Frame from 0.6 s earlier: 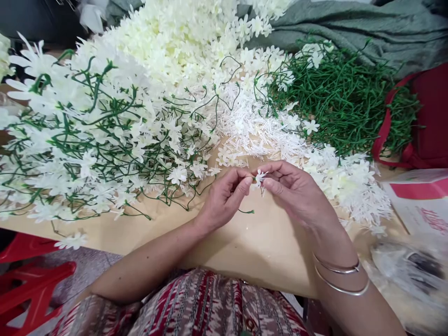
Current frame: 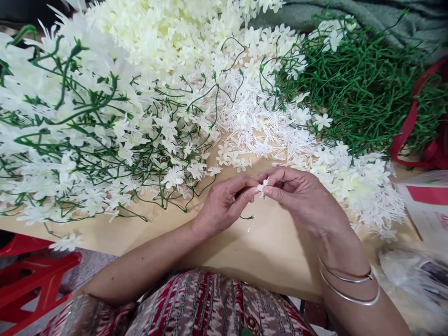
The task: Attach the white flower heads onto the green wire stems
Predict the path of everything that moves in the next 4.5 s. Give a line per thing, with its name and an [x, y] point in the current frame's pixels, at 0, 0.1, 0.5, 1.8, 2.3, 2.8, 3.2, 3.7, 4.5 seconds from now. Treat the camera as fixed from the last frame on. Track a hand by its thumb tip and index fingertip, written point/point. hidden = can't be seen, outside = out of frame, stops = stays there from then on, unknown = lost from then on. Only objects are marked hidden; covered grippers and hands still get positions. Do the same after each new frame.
green wire stem: [244, 217] [244, 218] [242, 214] [239, 208] [239, 208] [239, 208] [239, 208] [247, 203] [247, 207]
white flower head: [262, 188] [261, 188] [256, 181] [269, 214] [269, 214] [269, 214] [269, 214] [273, 214] [269, 217]
white flower head: hidden hidden hidden [255, 168] [261, 179] [264, 178] [276, 176] [304, 165] [270, 187]
left hand: [261, 190]/[258, 198] [260, 190]/[259, 197] [254, 185]/[247, 191] [253, 169]/[256, 163] [260, 182]/[265, 175] [263, 191]/[267, 175] [248, 187]/[252, 178] [246, 232]/[243, 232] [262, 191]/[259, 189]
right hand: [260, 189]/[266, 191] [260, 189]/[266, 192] [267, 181]/[272, 180] [272, 183]/[275, 187] [262, 184]/[261, 189] [264, 180]/[265, 173] [274, 176]/[281, 177] [299, 164]/[307, 167] [265, 188]/[269, 189]

